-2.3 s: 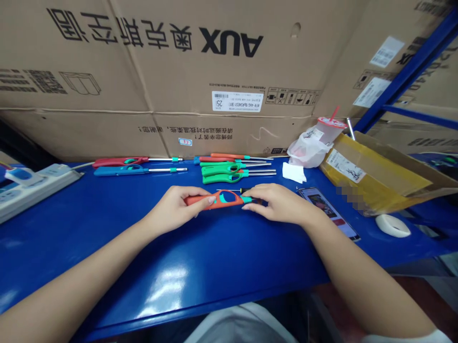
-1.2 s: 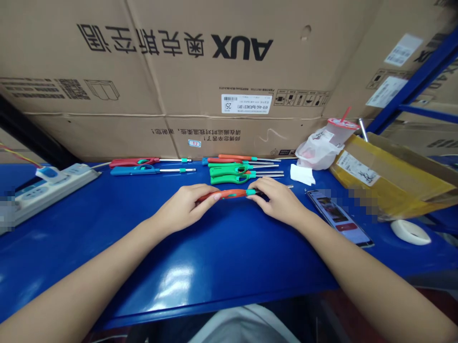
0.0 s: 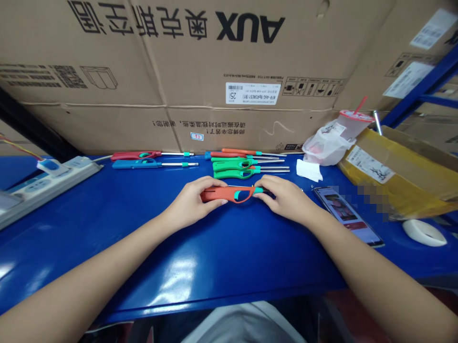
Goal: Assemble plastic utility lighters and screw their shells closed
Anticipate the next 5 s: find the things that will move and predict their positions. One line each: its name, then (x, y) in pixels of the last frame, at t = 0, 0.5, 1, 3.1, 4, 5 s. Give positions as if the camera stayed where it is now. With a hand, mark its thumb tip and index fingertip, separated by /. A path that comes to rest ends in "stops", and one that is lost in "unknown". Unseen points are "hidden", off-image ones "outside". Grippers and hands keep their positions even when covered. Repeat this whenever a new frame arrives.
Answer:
orange utility lighter: (235, 194) (237, 198) (216, 166) hidden (241, 149) (241, 149)
blue lighter shell cover half: (137, 164) (137, 164) (137, 164) (137, 164) hidden (237, 212)
metal nozzle tube with wired igniter: (180, 165) (180, 165) (180, 165) (180, 165) (183, 168) (243, 198)
left hand: (229, 202)/(228, 190) (231, 203)/(230, 196) (219, 171)/(211, 172) unknown
right hand: (256, 194)/(254, 192) (254, 197)/(256, 197) (244, 212)/(233, 185) (244, 214)/(241, 187) (259, 194)/(250, 187) (249, 229)/(241, 206)

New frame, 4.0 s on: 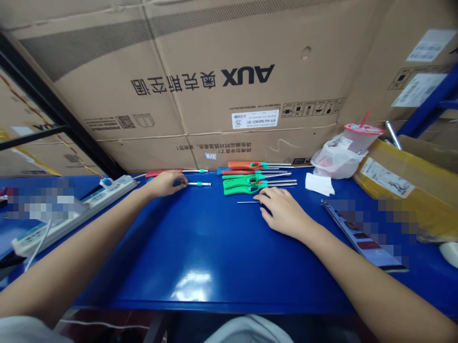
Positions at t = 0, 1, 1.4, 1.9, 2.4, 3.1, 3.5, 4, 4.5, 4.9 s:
blue lighter shell cover half: hidden (237, 222) (235, 220) (235, 213) (234, 212) (233, 207) stops
metal nozzle tube with wired igniter: (197, 184) (246, 210) (273, 224) (272, 233) (275, 233) hidden hidden hidden (296, 215) (296, 214)
left hand: (189, 185)/(190, 180) (235, 233)/(240, 219) (228, 232)/(233, 221) (230, 237)/(236, 207) (230, 237)/(236, 204) (228, 224)/(233, 224) (229, 228)/(235, 218) (230, 229)/(235, 221) stops
right hand: (262, 207)/(254, 200) (250, 239)/(244, 217) (258, 229)/(259, 224) (256, 216)/(261, 223) (259, 210)/(252, 206) (255, 227)/(256, 224) (253, 222)/(251, 220) (254, 224)/(251, 219) (252, 225)/(247, 221) (254, 225)/(250, 222)

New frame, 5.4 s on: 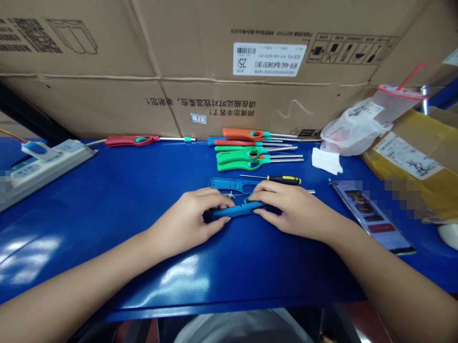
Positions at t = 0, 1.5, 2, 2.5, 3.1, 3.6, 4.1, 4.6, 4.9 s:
blue lighter shell base half: (238, 210) (249, 239) (251, 237) (251, 237) (251, 237) (251, 237) (251, 237) (241, 230) (241, 228)
metal nozzle tube with wired igniter: (311, 191) (311, 191) (283, 202) (284, 215) (264, 211) (269, 218) (270, 213) (306, 224) (289, 211)
clear gas tank: (228, 196) (228, 196) (231, 198) (229, 200) (237, 207) (236, 216) (222, 202) (227, 200) (227, 200)
left hand: (228, 216)/(236, 210) (236, 245)/(245, 235) (228, 203)/(231, 195) (226, 203)/(229, 200) (230, 210)/(237, 207) (228, 215)/(233, 214) (224, 208)/(228, 196) (231, 243)/(232, 227) (230, 239)/(230, 225)
right hand: (258, 209)/(248, 207) (272, 194)/(266, 194) (282, 204)/(283, 204) (281, 217)/(281, 216) (257, 210)/(258, 216) (258, 218)/(263, 226) (264, 203)/(258, 203) (281, 217)/(286, 215) (279, 212)/(282, 212)

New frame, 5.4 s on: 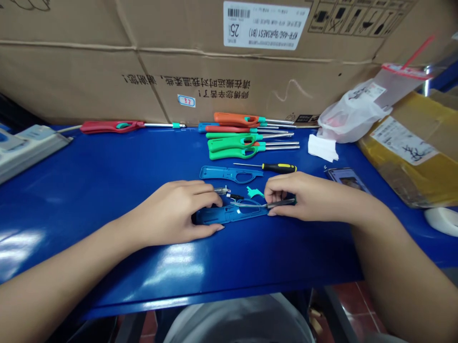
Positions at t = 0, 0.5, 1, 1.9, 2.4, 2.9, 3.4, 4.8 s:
metal nozzle tube with wired igniter: (281, 203) (277, 199) (268, 202) (261, 205) (258, 206) (254, 208) (251, 209) (253, 204)
left hand: (220, 224)/(219, 209) (224, 220)/(221, 199) (233, 216)/(235, 201) (230, 213)/(233, 215) (229, 215)/(233, 217) (224, 215)/(227, 218) (221, 213)/(223, 220) (229, 211)/(231, 212)
right hand: (270, 213)/(274, 208) (265, 209)/(264, 206) (252, 208)/(251, 207) (247, 212)/(245, 214) (243, 215)/(241, 216) (245, 214)/(235, 214) (242, 213)/(232, 214) (247, 209)/(238, 210)

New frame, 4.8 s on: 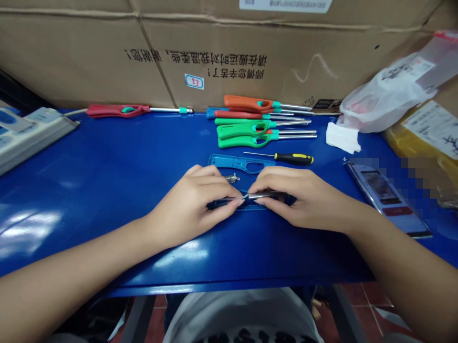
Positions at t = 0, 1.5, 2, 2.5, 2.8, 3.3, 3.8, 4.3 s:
metal nozzle tube with wired igniter: (267, 195) (270, 198) (287, 196) (289, 198) (289, 192) (287, 199) (284, 197) (284, 193)
left hand: (240, 202)/(242, 203) (240, 201)/(244, 200) (239, 204)/(246, 192) (237, 206)/(244, 192) (235, 206)/(240, 189) (234, 204)/(238, 188) (234, 205)/(237, 190) (237, 203)/(237, 192)
right hand: (260, 201)/(250, 201) (264, 201)/(255, 203) (282, 199)/(279, 200) (284, 198)/(280, 202) (284, 195)/(279, 197) (285, 200)/(279, 205) (280, 198)/(275, 206) (279, 194)/(276, 198)

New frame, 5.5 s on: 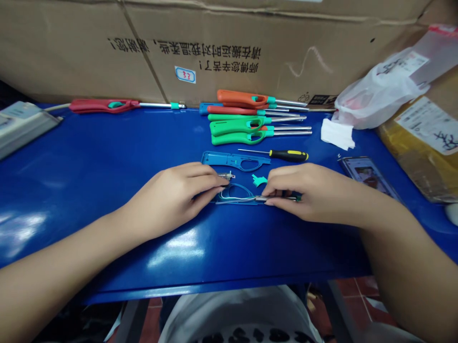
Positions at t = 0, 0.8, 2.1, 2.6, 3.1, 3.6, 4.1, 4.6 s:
blue lighter shell base half: (233, 197) (232, 196) (232, 201) (231, 198) (225, 204) (225, 204) (227, 203) (229, 203)
metal nozzle tube with wired igniter: (276, 198) (261, 195) (274, 196) (273, 193) (308, 186) (312, 191) (274, 206) (273, 200)
left hand: (220, 189)/(230, 185) (222, 204)/(231, 186) (226, 201)/(228, 197) (227, 195)/(230, 191) (226, 194)/(227, 198) (227, 195)/(228, 197) (228, 197)/(229, 196) (228, 198)/(231, 195)
right hand: (272, 200)/(267, 203) (270, 194)/(276, 204) (268, 195)/(267, 201) (267, 190)/(264, 195) (241, 210)/(233, 206) (240, 207)/(238, 209) (263, 217)/(253, 220) (264, 198)/(266, 203)

